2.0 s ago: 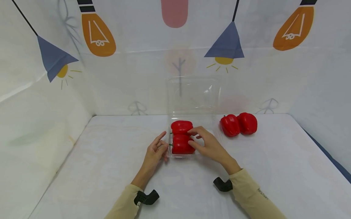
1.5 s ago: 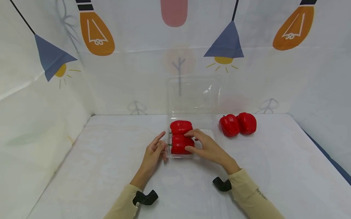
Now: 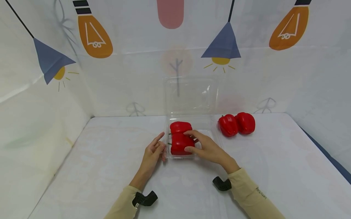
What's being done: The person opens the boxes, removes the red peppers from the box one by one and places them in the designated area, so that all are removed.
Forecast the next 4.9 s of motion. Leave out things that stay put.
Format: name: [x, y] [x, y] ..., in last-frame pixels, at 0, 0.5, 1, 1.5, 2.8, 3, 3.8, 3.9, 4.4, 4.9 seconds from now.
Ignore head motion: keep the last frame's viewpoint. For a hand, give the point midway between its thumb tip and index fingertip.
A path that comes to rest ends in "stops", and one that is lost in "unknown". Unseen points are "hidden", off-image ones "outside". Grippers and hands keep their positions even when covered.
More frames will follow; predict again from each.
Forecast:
red bell pepper: [182, 145] [183, 144] [185, 142] [190, 138] [209, 135] [211, 135] [219, 135] [220, 135] [227, 135] [234, 135]
right hand: [185, 144] [186, 142] [188, 140] [192, 138] [211, 134] [213, 133] [221, 133] [222, 133] [231, 131] [238, 131]

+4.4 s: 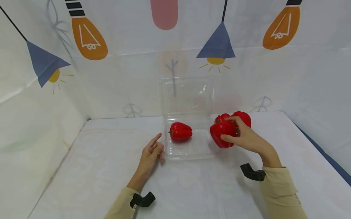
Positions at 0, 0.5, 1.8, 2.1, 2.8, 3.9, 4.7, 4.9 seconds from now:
red bell pepper: [223, 134] [230, 134] [234, 144] [236, 145] [234, 142] [230, 141] stops
right hand: [226, 130] [234, 130] [237, 140] [238, 142] [237, 139] [234, 136] [235, 122] [230, 124]

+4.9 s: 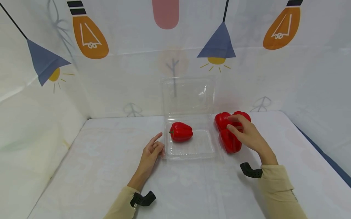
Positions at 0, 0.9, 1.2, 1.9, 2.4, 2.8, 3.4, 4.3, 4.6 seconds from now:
right hand: [231, 124] [208, 132] [203, 133] [191, 134] [183, 131] [179, 131] [178, 134] [182, 132] [184, 131]

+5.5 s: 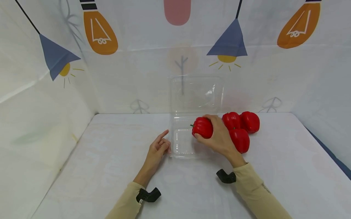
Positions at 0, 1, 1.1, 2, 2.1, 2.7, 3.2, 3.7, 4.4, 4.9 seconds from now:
red bell pepper: [203, 128] [222, 128] [225, 126] [256, 131] [258, 131] [264, 134] [262, 135] [261, 136] [261, 140] [261, 142]
right hand: [201, 128] [222, 125] [226, 124] [258, 126] [261, 125] [269, 127] [270, 128] [270, 129] [269, 134] [268, 136]

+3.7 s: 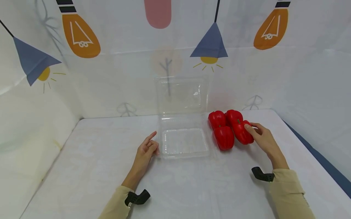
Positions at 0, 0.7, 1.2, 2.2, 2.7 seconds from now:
clear plastic clamshell box: [183, 119] [183, 119] [183, 119] [185, 142] [187, 148]

